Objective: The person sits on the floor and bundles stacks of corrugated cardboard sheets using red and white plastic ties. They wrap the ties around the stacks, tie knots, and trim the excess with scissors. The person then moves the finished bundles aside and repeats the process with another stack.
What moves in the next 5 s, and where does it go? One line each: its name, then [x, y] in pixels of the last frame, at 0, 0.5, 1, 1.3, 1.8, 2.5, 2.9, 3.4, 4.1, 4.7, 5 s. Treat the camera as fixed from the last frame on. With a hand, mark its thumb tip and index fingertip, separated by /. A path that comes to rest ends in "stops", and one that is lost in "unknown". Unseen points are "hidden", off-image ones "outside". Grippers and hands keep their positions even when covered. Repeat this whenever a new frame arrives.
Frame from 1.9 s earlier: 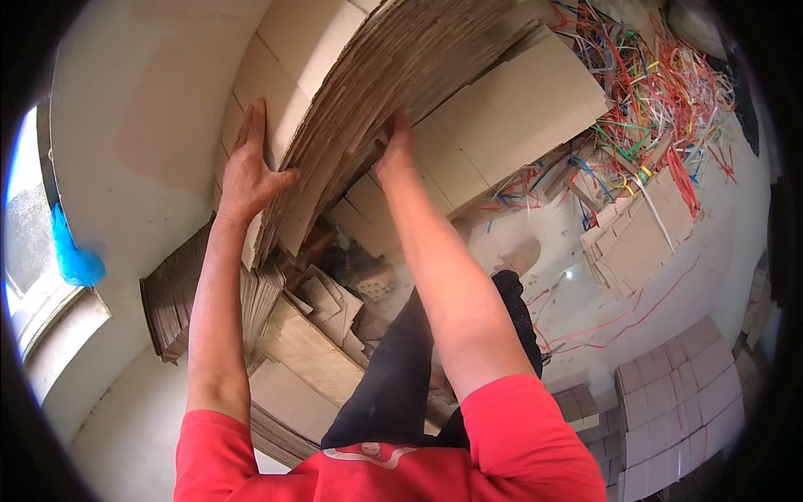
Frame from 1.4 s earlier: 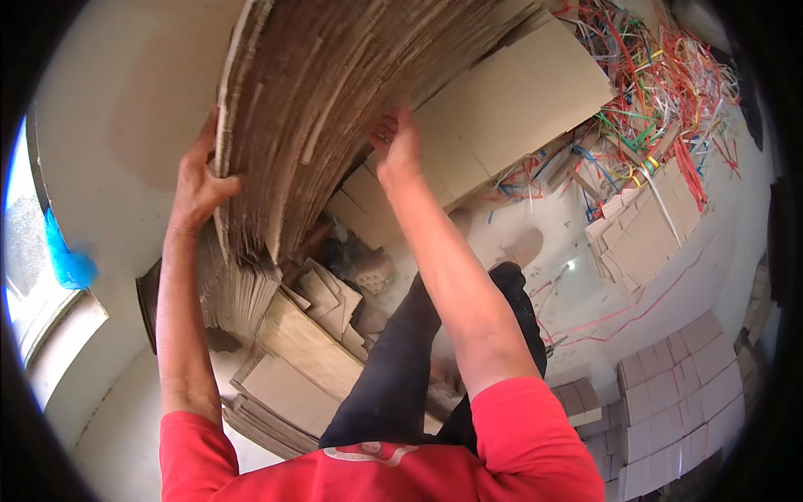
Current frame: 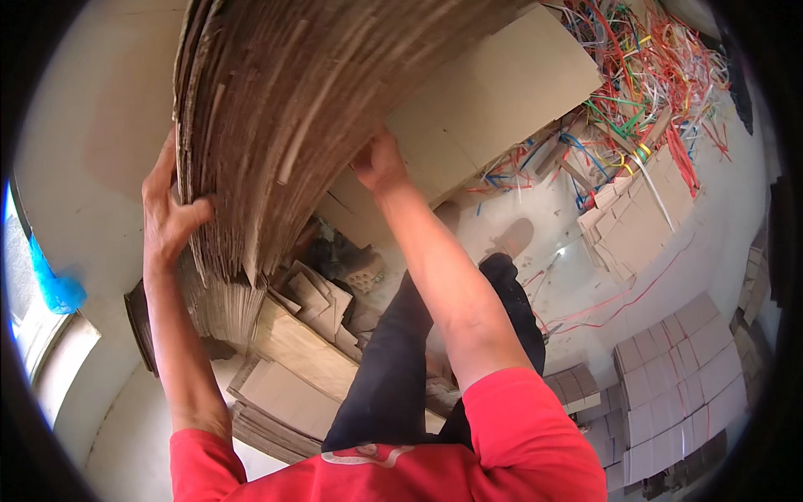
thick stack of corrugated cardboard sheets: [301, 100] [419, 110] [713, 344] [661, 430] [684, 432] [663, 313] [644, 296] [655, 295] [658, 299] [655, 296] [651, 297]
left hand: [202, 206]/[190, 121] [300, 328]/[211, 232] unknown
right hand: [372, 108]/[351, 109] [437, 141]/[411, 133] [639, 309]/[631, 282] [642, 384]/[643, 367] [664, 416]/[669, 404] [643, 337]/[644, 323] [630, 321]/[624, 310] [650, 315]/[647, 333] [671, 291]/[678, 303] [670, 285]/[678, 294] [669, 285]/[677, 294]

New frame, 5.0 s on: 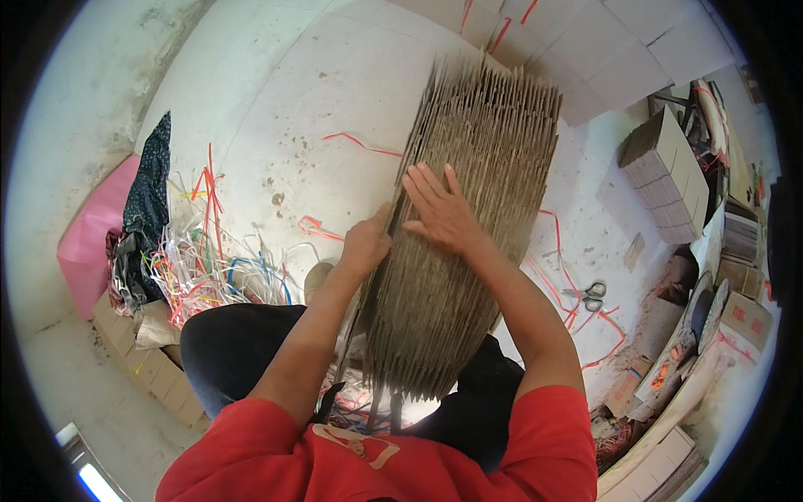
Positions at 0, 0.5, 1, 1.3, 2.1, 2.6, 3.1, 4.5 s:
left hand: [384, 238]/[384, 206] [392, 241]/[386, 203] [376, 227]/[372, 196] [369, 233]/[363, 207] [377, 243]/[359, 201] [402, 219]/[384, 181] [413, 235]/[375, 175] [395, 232]/[356, 173]
right hand: [407, 224]/[410, 177] [412, 227]/[413, 181] [412, 227]/[416, 183] [411, 227]/[414, 183] [414, 224]/[421, 190] [415, 219]/[418, 182] [435, 224]/[439, 186] [438, 224]/[445, 191]

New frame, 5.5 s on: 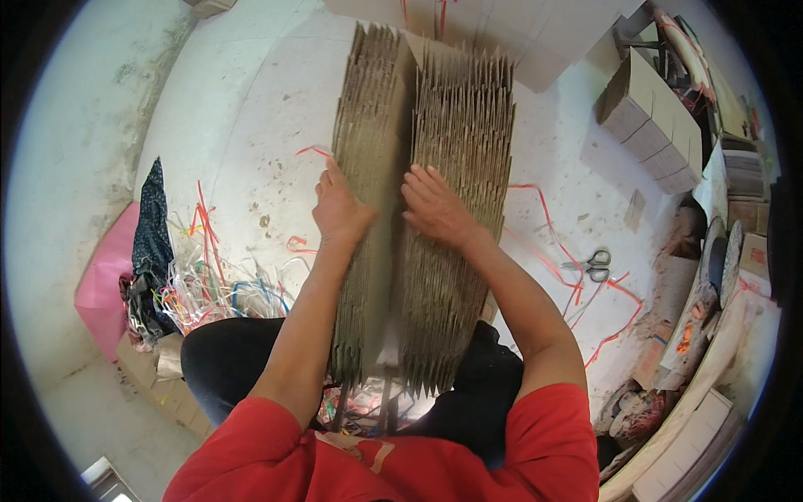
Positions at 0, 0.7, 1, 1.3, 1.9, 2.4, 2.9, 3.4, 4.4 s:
thick stack of corrugated cardboard sheets: [420, 211] [430, 210] [425, 211] [424, 209] [421, 209] [431, 215] [426, 215] [430, 218] [441, 201]
left hand: [372, 208]/[327, 159] [406, 216]/[356, 160] [388, 216]/[340, 159] [390, 212]/[340, 161] [384, 208]/[341, 153] [413, 234]/[365, 179] [409, 236]/[357, 176] [404, 235]/[352, 173] [411, 239]/[360, 181]
right hand: [409, 215]/[408, 187] [424, 203]/[408, 181] [436, 204]/[422, 182] [432, 204]/[424, 183] [431, 201]/[421, 183] [431, 201]/[420, 182] [482, 168]/[500, 135] [482, 184]/[488, 156] [465, 47]/[469, 44]

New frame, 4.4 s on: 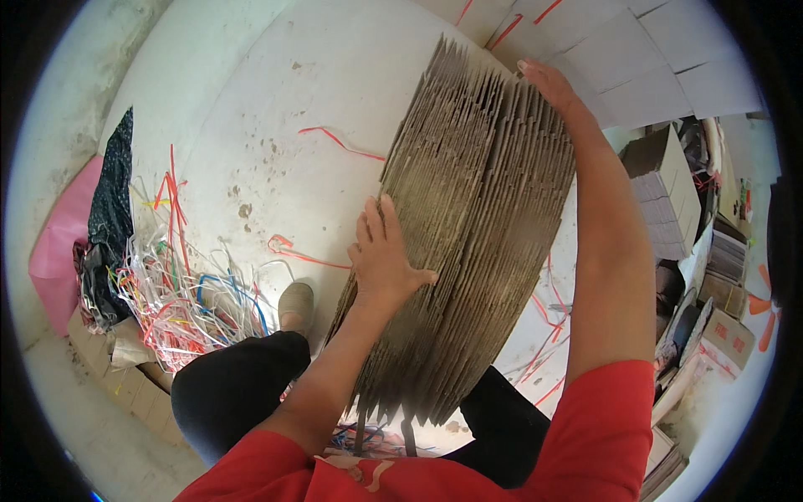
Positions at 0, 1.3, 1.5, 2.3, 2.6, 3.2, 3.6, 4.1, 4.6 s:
thick stack of corrugated cardboard sheets: [462, 236] [451, 231] [454, 243] [437, 253] [431, 280] [448, 269] [445, 262] stops
left hand: [426, 274]/[382, 200] [416, 273]/[371, 199] [417, 264]/[362, 188] [413, 247]/[405, 215] [396, 280]/[387, 237] [399, 284]/[386, 234] [395, 285]/[385, 236] [394, 287]/[384, 238] [385, 283]/[379, 241]
right hand: [521, 71]/[520, 65] [603, 122]/[610, 114] [534, 274]/[541, 255] [478, 257]/[476, 240] [473, 293]/[490, 263] [410, 288]/[423, 237] [572, 175]/[576, 179] [564, 152]/[571, 146] [544, 146]/[560, 145]

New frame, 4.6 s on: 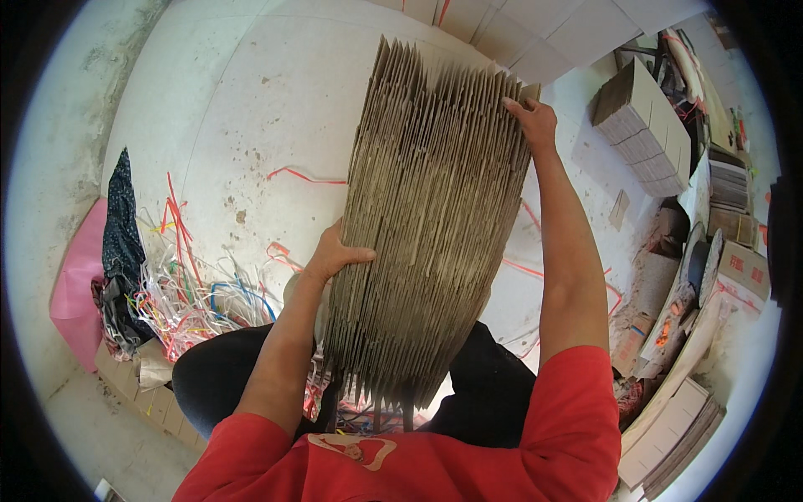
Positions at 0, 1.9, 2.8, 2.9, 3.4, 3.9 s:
thick stack of corrugated cardboard sheets: [424, 226] [413, 224] stops
right hand: [507, 103]/[526, 100] [463, 90]/[482, 89] [445, 77]/[458, 60] [444, 76]/[441, 57] [449, 95]/[424, 83] [443, 84]/[402, 72]

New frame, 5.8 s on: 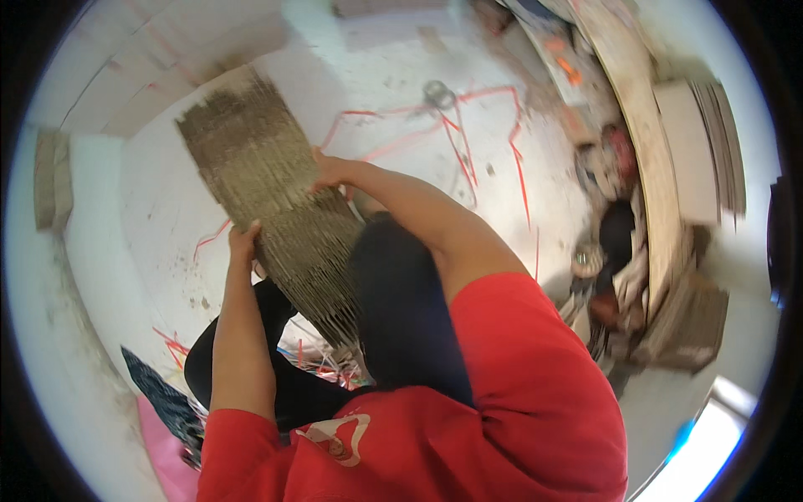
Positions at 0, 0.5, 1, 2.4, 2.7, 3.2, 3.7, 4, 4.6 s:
thick stack of corrugated cardboard sheets: [279, 201] [282, 220] [282, 220] [282, 220] [282, 220] [282, 220] [282, 220] [281, 196] [278, 202]
thin bunch of flat cardboard sheets: hidden [587, 415] [587, 415] [590, 435] [609, 415] [620, 247] [448, 111] [390, 119] [386, 58]
left hand: [256, 221]/[249, 219] [309, 201]/[290, 184] [414, 217]/[390, 219] [398, 219]/[381, 218] [409, 220]/[390, 221] [487, 237]/[446, 166] [350, 177]/[346, 151] [347, 180]/[340, 165] [338, 180]/[334, 169]
right hand: [310, 193]/[318, 144] [500, 307]/[508, 297] [543, 408]/[560, 416] [570, 428]/[586, 412] [606, 395]/[626, 368] [675, 295]/[712, 215] [461, 89]/[424, 35] [395, 97]/[363, 59] [366, 25]/outside

